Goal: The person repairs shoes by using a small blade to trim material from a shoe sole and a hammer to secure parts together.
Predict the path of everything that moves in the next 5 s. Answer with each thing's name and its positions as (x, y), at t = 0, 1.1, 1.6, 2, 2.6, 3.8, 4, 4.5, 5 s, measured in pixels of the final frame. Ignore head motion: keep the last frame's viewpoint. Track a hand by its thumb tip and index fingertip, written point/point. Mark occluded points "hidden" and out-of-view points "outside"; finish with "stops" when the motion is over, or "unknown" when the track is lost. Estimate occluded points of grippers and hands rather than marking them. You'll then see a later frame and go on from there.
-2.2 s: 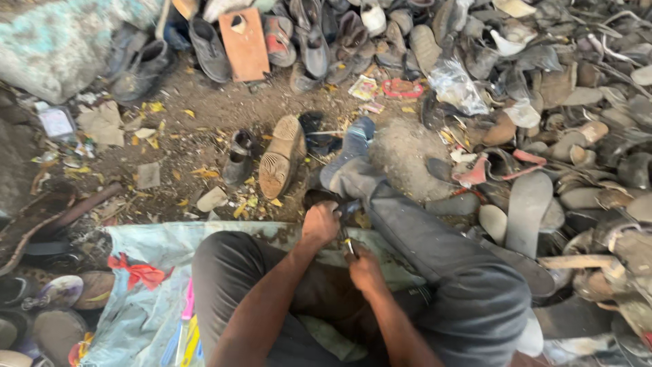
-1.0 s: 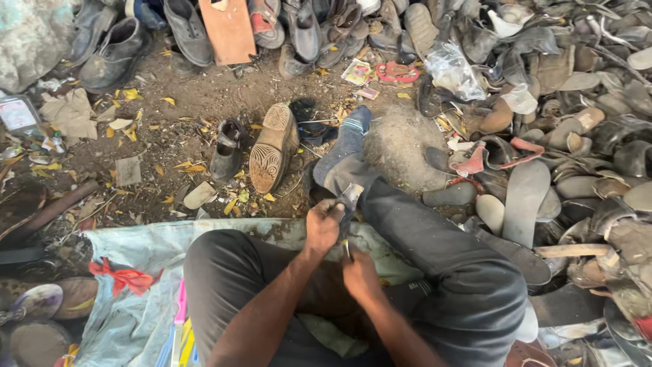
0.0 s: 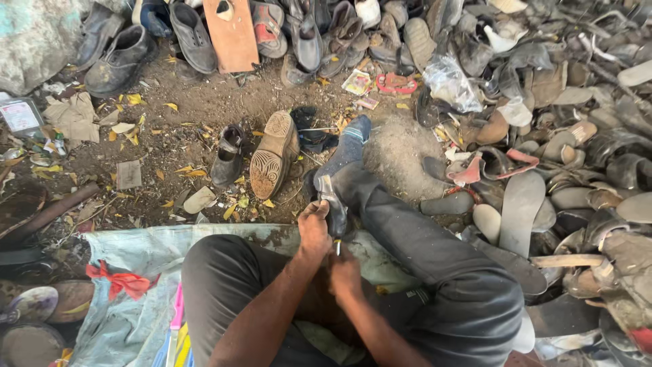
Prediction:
yellow-handled knife: (338, 245) (344, 239) (335, 227) (326, 234) (329, 226) (333, 239) (339, 237) (335, 226) (332, 239)
black shoe upper: (328, 201) (301, 218) (315, 204) (310, 195) (308, 201) (313, 192) (311, 191) (315, 189) (319, 192)
left hand: (325, 200)/(328, 202) (332, 226)/(332, 222) (328, 207)/(323, 206) (324, 203)/(318, 202) (317, 196)/(313, 199) (318, 230)/(314, 219) (326, 226)/(325, 219) (328, 219)/(322, 215) (329, 221)/(325, 218)
right hand: (332, 255)/(329, 254) (341, 249)/(340, 244) (333, 242)/(334, 233) (328, 251)/(327, 235) (326, 233)/(328, 226) (335, 254)/(335, 240) (337, 251)/(336, 235) (333, 240)/(333, 234) (332, 254)/(330, 247)

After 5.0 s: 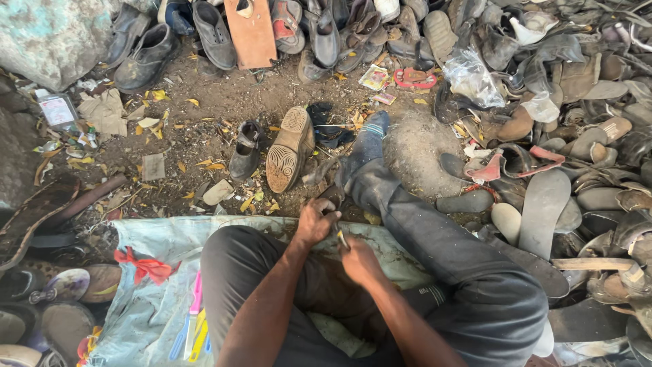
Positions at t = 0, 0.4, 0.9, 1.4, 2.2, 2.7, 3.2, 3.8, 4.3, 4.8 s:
yellow-handled knife: (340, 236) (342, 253) (330, 275) (328, 219) (344, 259) (351, 248) (358, 231) (361, 226) (363, 222) (358, 218)
black shoe upper: (328, 189) (339, 196) (317, 195) (296, 197) (224, 210) (318, 197) (315, 198) (410, 202) hidden hidden
dark shoe sole: hidden hidden (338, 227) (330, 222) (330, 222) (330, 222) (330, 222) (330, 222) (324, 215) outside
left hand: (338, 218)/(334, 215) (344, 216)/(342, 217) (323, 204)/(324, 206) (313, 216)/(299, 218) (262, 236)/(252, 236) (325, 224)/(314, 199) (310, 212)/(308, 212) (410, 230)/(405, 209) (312, 224)/(308, 223) (168, 256)/(140, 259)
right hand: (340, 250)/(339, 244) (339, 264)/(340, 262) (321, 287)/(325, 275) (335, 228)/(333, 218) (359, 275)/(359, 268) (357, 260)/(356, 256) (368, 250)/(363, 238) (368, 236)/(367, 223) (364, 238)/(369, 223) (360, 237)/(360, 226)

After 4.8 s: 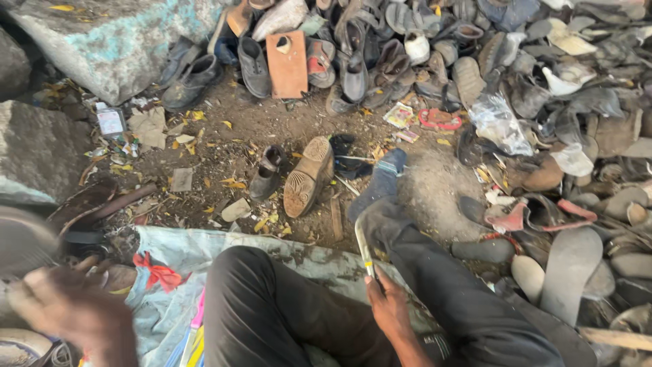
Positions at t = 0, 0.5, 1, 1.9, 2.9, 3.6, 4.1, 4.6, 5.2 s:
yellow-handled knife: (367, 259) (361, 255) (378, 247) (366, 267) (337, 238) (329, 248) (320, 256) (320, 266) (350, 270)
brown shoe with tan sole: (309, 176) (299, 165) (313, 216) (318, 232) (313, 216) (308, 214) (303, 210) (309, 216) (339, 231)
left hand: (177, 272)/(151, 271) (301, 191)/(282, 183) (326, 244)/(323, 235) (339, 240)/(321, 226) (323, 218)/(315, 217) (318, 212)/(312, 215) (318, 211)/(312, 214) (326, 221)/(315, 220) (342, 253)/(340, 244)
right hand: (367, 279)/(368, 267) (361, 276)/(366, 263) (376, 271)/(382, 257) (364, 291)/(370, 274) (338, 280)/(346, 253) (326, 262)/(327, 258) (318, 268)/(314, 275) (318, 281)/(318, 284) (347, 288)/(346, 282)

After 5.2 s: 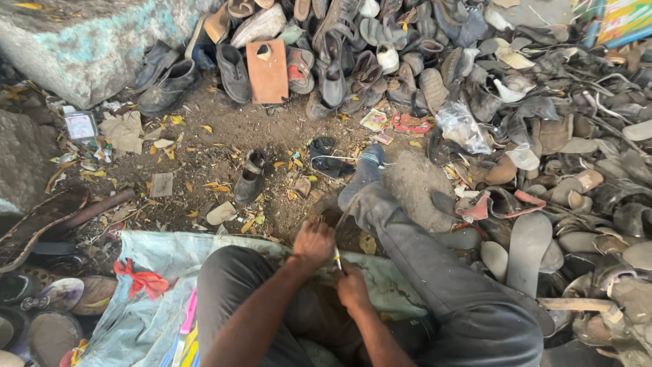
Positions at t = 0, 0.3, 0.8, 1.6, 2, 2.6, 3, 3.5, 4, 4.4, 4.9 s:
yellow-handled knife: (337, 258) (344, 259) (335, 260) (337, 242) (334, 254) (327, 283) (358, 288) (362, 263) (354, 270) (352, 262) (358, 281)
brown shoe with tan sole: (328, 219) (328, 226) (323, 219) (324, 212) (321, 216) (316, 225) (330, 233) (333, 241) (335, 242) (335, 242) (343, 241)
left hand: (330, 242)/(328, 234) (340, 235)/(331, 231) (331, 219)/(324, 221) (331, 221)/(327, 226) (330, 223)/(327, 225) (325, 223)/(323, 225) (336, 228)/(337, 230) (327, 229)/(327, 230) (326, 230)/(327, 233) (328, 233)/(330, 235) (335, 233)/(337, 233)
right hand: (335, 273)/(334, 270) (343, 271)/(343, 258) (332, 270)/(332, 263) (333, 251)/(331, 246) (332, 265)/(336, 259) (322, 300)/(331, 281) (352, 306)/(360, 290) (352, 281)/(362, 264) (351, 290)/(359, 270) (351, 289)/(358, 275) (351, 305)/(361, 284)

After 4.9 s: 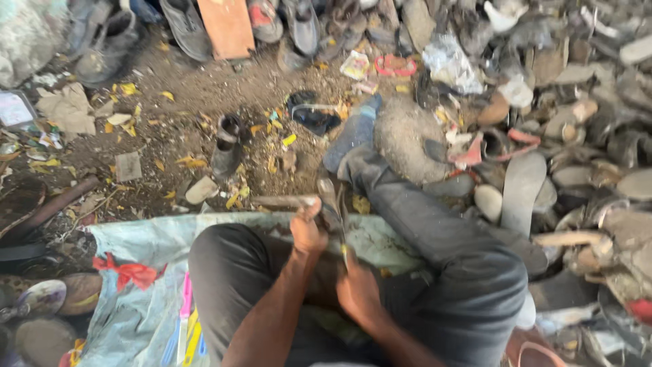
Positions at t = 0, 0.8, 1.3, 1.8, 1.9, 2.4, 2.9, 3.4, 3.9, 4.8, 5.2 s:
yellow-handled knife: (343, 243) (340, 258) (338, 239) (355, 203) (345, 197) (351, 211) (625, 185) (377, 230) (401, 229) (354, 220) (342, 224)
brown shoe with tan sole: (324, 205) (326, 203) (328, 200) (310, 207) (309, 208) (305, 210) (333, 194) (327, 196) (310, 190) (298, 185) (293, 185)
tan shoe sole: hidden (346, 206) (352, 200) (338, 207) (335, 208) (344, 227) (578, 178) (512, 214) stops
left hand: (314, 198)/(316, 198) (316, 195)/(320, 200) (309, 194)/(321, 204) (294, 199)/(298, 194) (294, 199)/(298, 196) (293, 199)/(296, 196) (327, 232)/(336, 222) (332, 230)/(341, 215) (350, 202)/(350, 189) (341, 193)/(340, 190) (332, 187)/(331, 184)
right hand: (339, 267)/(347, 245) (335, 267)/(343, 250) (332, 244)/(328, 240) (345, 224)/(357, 221) (340, 215)/(352, 211) (347, 231)/(355, 236) (577, 199)/(574, 204) (383, 250)/(385, 246) (398, 248)/(396, 248) (354, 229)/(356, 226) (343, 235)/(342, 230)

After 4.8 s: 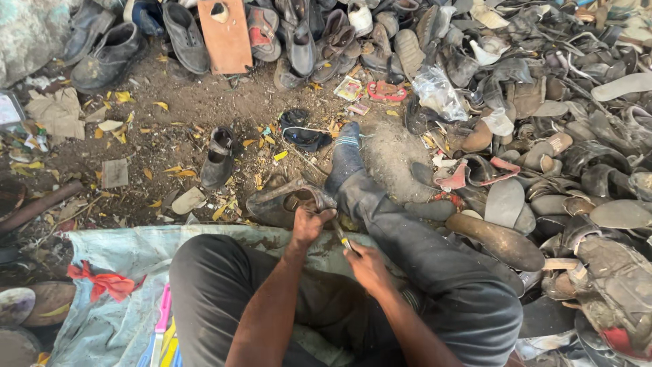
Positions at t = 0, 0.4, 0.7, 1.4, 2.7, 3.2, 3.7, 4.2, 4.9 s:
yellow-handled knife: (344, 240) (333, 243) (329, 243) (322, 240) (326, 229) (318, 228) (308, 248) (308, 254) (337, 228)
brown shoe with tan sole: (290, 202) (286, 201) (284, 200) (281, 200) (293, 198) (291, 193) (293, 190) (299, 191) (325, 194)
left hand: (333, 212)/(332, 209) (324, 205)/(324, 202) (322, 203)/(322, 199) (313, 199)/(312, 196) (319, 205)/(316, 200) (319, 200)/(317, 195) (315, 192)/(314, 185) (287, 217)/(291, 211) (323, 224)/(320, 219)
right hand: (345, 249)/(346, 246) (333, 254)/(332, 249) (329, 257)/(327, 253) (321, 254)/(320, 261) (324, 239)/(325, 235) (314, 238)/(316, 230) (306, 257)/(308, 256) (309, 273)/(312, 257) (343, 241)/(340, 227)

